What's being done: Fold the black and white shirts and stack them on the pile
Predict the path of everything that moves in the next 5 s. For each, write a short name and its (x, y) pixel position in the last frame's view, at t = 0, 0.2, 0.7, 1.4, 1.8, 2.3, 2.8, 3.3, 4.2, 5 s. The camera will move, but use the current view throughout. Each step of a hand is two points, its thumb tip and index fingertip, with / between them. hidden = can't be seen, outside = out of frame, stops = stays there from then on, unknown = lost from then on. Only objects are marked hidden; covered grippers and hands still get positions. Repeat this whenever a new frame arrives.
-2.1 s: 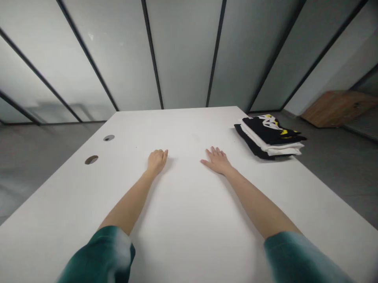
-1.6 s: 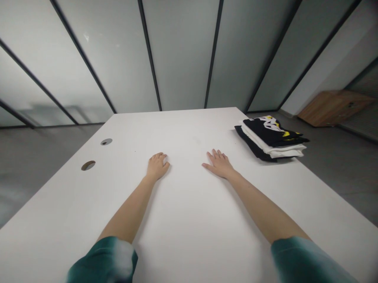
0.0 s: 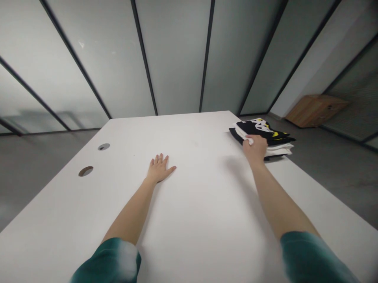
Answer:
black shirt with yellow and white print: (265, 130) (263, 130) (185, 158) (182, 167) (182, 165) (177, 159) (175, 160) (180, 157) (185, 165) (132, 159)
left hand: (175, 167)/(167, 156) (175, 167)/(167, 157) (179, 169)/(169, 151) (167, 155)/(169, 160) (176, 164)/(172, 158) (149, 152)/(146, 148) (147, 155)/(142, 149) (183, 170)/(181, 171) (185, 161)/(184, 154) unknown
right hand: (246, 140)/(244, 137) (262, 139)/(266, 137) (207, 150)/(202, 154) unknown

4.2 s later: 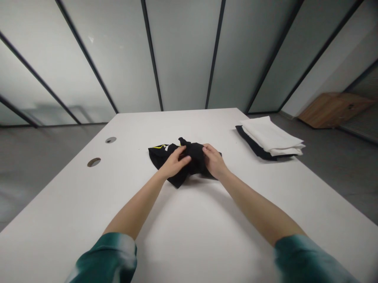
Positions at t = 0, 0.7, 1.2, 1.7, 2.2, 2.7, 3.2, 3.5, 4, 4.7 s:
black shirt with yellow and white print: (188, 160) (137, 152) (112, 148) (111, 158) (98, 170) stops
off-white shirt: (271, 134) (271, 134) (271, 134) (271, 134) (271, 134) (262, 125) (184, 152) (184, 155) (186, 156) (180, 157)
right hand: (202, 147)/(199, 151) (216, 148)/(214, 151) (215, 149)/(213, 152) (213, 149)/(212, 153) (240, 138)/(237, 136) (259, 127)/(259, 127) (205, 148)/(204, 152) (196, 159)/(200, 164) (201, 154)/(201, 157) (199, 165)/(201, 164)

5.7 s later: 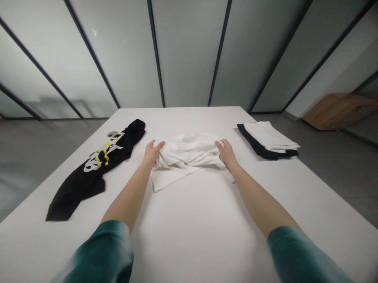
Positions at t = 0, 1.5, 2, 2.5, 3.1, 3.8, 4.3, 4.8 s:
off-white shirt: (188, 155) hidden (133, 164) (126, 155) (93, 167) stops
white shirt: (270, 137) (270, 137) (270, 137) (270, 137) (270, 137) (268, 133) (224, 134) (178, 149)
right hand: (214, 142)/(215, 145) (217, 143)/(216, 149) (217, 145)/(216, 150) (216, 145)/(216, 151) (217, 147)/(215, 151) (259, 137)/(261, 134) (235, 125)/(231, 130) (194, 161)/(193, 157)

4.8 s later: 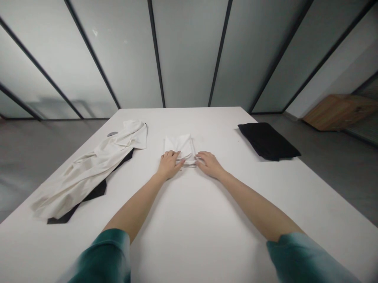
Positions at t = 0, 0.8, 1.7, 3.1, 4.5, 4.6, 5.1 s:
white shirt: (180, 150) (185, 155) (186, 160) (190, 167) (121, 152) (125, 153) (115, 160)
left hand: (183, 161)/(181, 153) (144, 146)/(141, 144) unknown
right hand: (196, 162)/(194, 158) (224, 141)/(219, 140) (209, 149)/(211, 158) (194, 160)/(189, 162) (221, 147)/(219, 152) stops

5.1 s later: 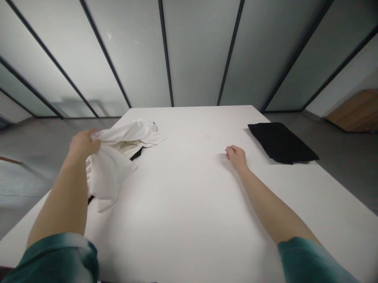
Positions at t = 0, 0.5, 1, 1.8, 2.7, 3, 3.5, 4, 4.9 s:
white shirt: (125, 156) (114, 163) stops
black shirt with pink print: (282, 142) (282, 142) (282, 142) (209, 149) (201, 148) (205, 146) (210, 150) (207, 150) (205, 155)
right hand: (226, 147)/(225, 152) (226, 147)/(225, 152) (258, 140)/(260, 137) (229, 139)/(225, 137) (213, 153)/(206, 154) (223, 147)/(216, 145) (256, 148)/(253, 146) (236, 146)/(237, 142) (209, 150)/(211, 144)

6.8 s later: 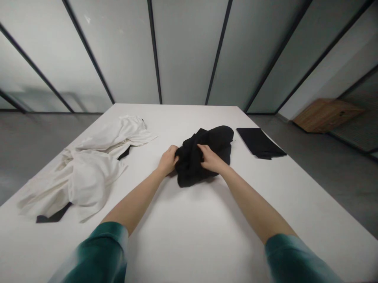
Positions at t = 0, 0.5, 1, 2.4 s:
black shirt with pink print: (203, 154) (202, 132) (202, 160) (190, 158)
left hand: (176, 157)/(180, 153) (152, 142)/(150, 140) (174, 146)/(176, 146) (188, 164)/(189, 150)
right hand: (197, 162)/(194, 148) (245, 128)/(248, 127) (257, 135)/(256, 134) (206, 163)/(203, 150)

